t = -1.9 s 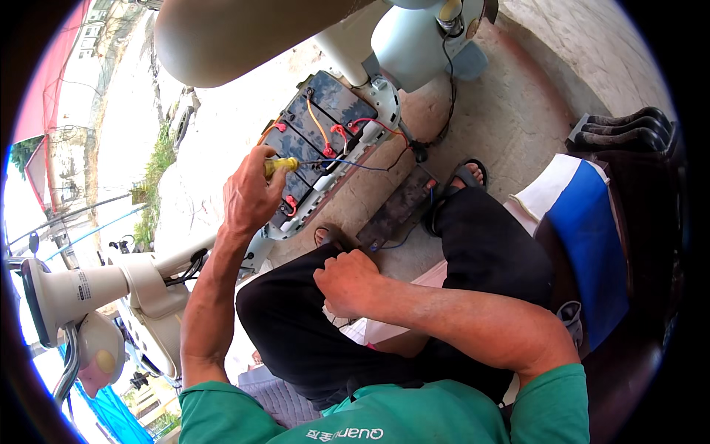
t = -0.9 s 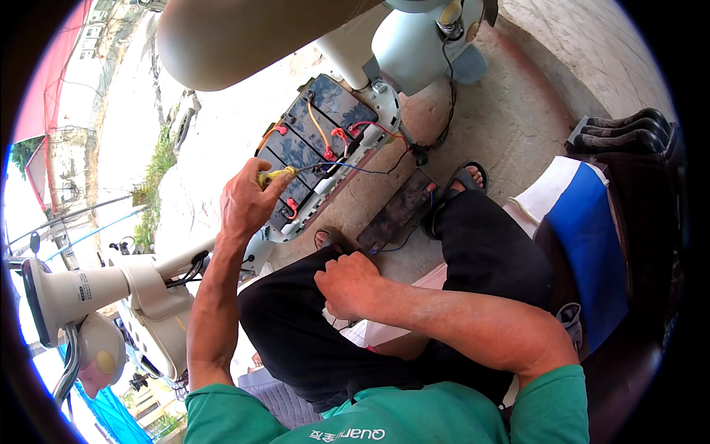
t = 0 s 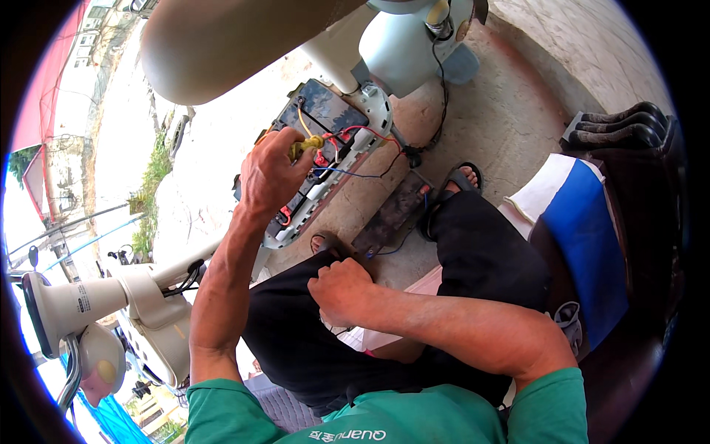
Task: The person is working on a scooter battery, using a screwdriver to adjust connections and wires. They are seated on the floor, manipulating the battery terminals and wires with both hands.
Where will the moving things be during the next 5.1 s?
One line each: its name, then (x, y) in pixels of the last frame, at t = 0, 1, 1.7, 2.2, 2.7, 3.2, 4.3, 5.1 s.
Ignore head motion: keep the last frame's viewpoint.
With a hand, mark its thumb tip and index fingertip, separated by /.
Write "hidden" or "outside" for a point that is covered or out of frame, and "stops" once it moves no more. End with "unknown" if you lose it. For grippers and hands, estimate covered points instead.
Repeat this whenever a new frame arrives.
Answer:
yellow-handled screwdriver: (314, 142) (318, 126) (312, 134) (312, 135) (312, 133) (310, 132) (309, 135) (307, 139)
left hand: (309, 151)/(298, 143) (319, 127)/(303, 127) (311, 136)/(298, 118) (312, 141)/(297, 120) (309, 132)/(291, 122) (301, 137)/(286, 127) (300, 136)/(284, 132) (296, 143)/(283, 134)

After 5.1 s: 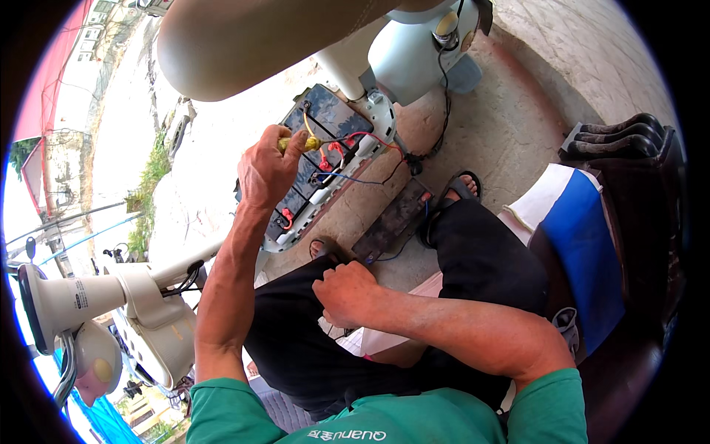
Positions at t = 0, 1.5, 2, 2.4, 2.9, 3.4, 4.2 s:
yellow-handled screwdriver: (313, 143) (267, 180) stops
left hand: (301, 147)/(288, 137) (270, 195)/(260, 192) (349, 142)/(345, 134) (349, 141)/(343, 138) stops

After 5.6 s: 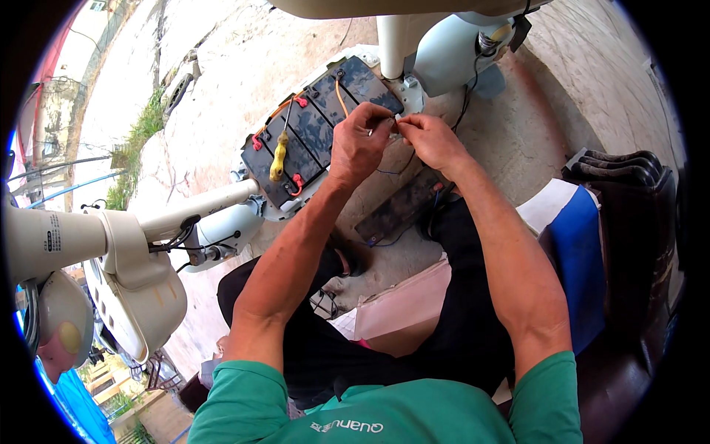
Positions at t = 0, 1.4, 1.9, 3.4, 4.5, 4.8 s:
red charger wire: (396, 122) (376, 143) (381, 166) (377, 160) (377, 164) (409, 129)
left hand: (388, 122)/(387, 118) (337, 188)/(341, 184) (359, 191)/(349, 183) (365, 164)/(360, 146) (358, 166)/(365, 171) (373, 170)/(372, 170)
right hand: (398, 125)/(394, 130) (382, 146)/(384, 145) (392, 177)/(394, 174) (383, 164)/(383, 164) (385, 167)/(387, 168) (412, 132)/(410, 138)

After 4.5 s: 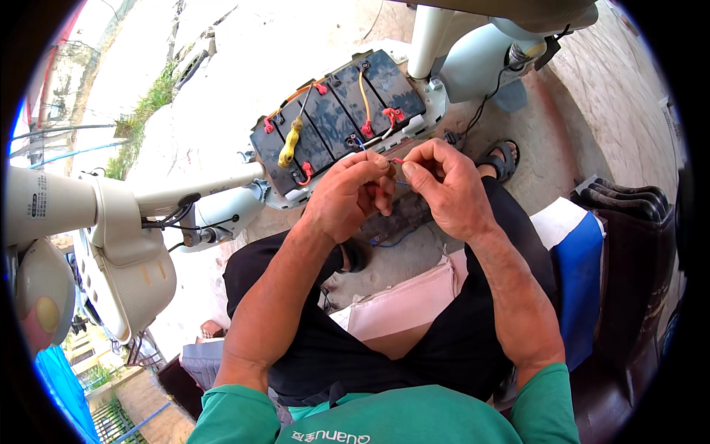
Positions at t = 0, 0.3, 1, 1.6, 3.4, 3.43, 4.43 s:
red charger wire: (398, 162) (435, 131) (466, 115) (473, 109) (470, 107) (470, 107) (463, 110)
left hand: (379, 162)/(385, 168) (393, 167)/(391, 168) (385, 107)/(376, 107) (385, 109)/(375, 108) (387, 110)/(385, 109) (388, 111)/(385, 109) (394, 113)/(384, 112)
right hand: (408, 166)/(408, 167) (439, 134)/(435, 140) (471, 122)/(463, 128) (480, 118)/(465, 124) (479, 115)/(463, 122) (479, 116)/(463, 122) (470, 118)/(458, 124)

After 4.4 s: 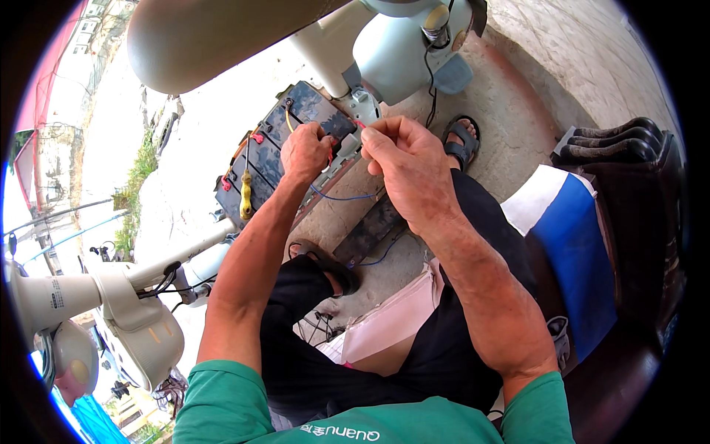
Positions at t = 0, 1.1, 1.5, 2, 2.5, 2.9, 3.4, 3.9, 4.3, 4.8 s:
red charger wire: (361, 125) (354, 130) (352, 131) (340, 137) (339, 137) (338, 138) (349, 138) (326, 185) (332, 209) (327, 221)
left hand: (330, 140)/(322, 141) (327, 139)/(327, 137) (328, 138)/(326, 139) (322, 142)/(319, 142) (324, 140)/(318, 136) (323, 141)/(315, 141) (305, 136)/(312, 137) (318, 178)/(325, 174) (316, 219)/(316, 214) (308, 221)/(313, 230)
right hand: (367, 133)/(363, 141) (362, 137)/(360, 145) (360, 137)/(357, 145) (347, 141)/(349, 151) (346, 140)/(347, 150) (347, 140)/(347, 150) (354, 144)/(353, 151) (330, 189)/(335, 183) (343, 208)/(348, 200) (338, 225)/(349, 222)

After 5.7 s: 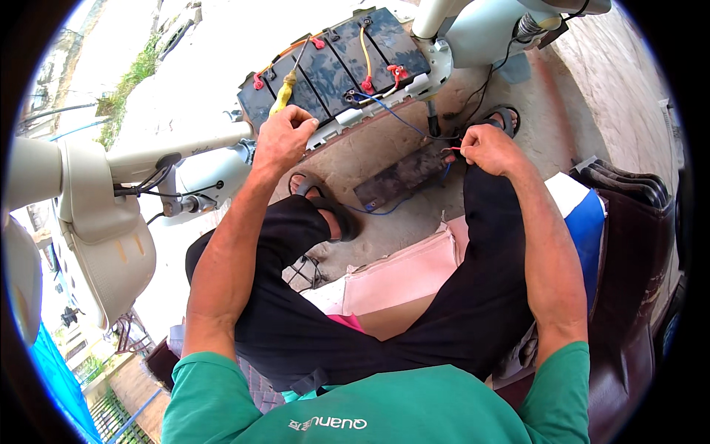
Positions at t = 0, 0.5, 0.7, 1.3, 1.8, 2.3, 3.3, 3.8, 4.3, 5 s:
red charger wire: (454, 149) (455, 145) (453, 142) (450, 145) (451, 148) (456, 143) (454, 108) (456, 101) (449, 107) (444, 111)
blue jumper wire of the spare battery: (392, 210) (392, 210) (392, 210) (392, 210) (409, 202) (404, 195) (449, 225) (432, 205) (425, 202) (418, 206)
left hand: (314, 122)/(309, 126) (336, 156)/(330, 156) (345, 191)/(337, 192) (345, 209)/(344, 215) (358, 205)/(360, 206) (347, 202)/(348, 198) (366, 185)/(372, 190) (362, 158)/(366, 158) (355, 166)/(363, 159) (353, 180)/(350, 178)
right hand: (467, 151)/(470, 154) (470, 146)/(472, 150) (468, 145)/(470, 149) (466, 147)/(468, 150) (466, 148)/(470, 150) (470, 143)/(472, 146) (465, 112)/(465, 117) (466, 109)/(469, 113) (461, 113)/(463, 117) (455, 115)/(457, 118)

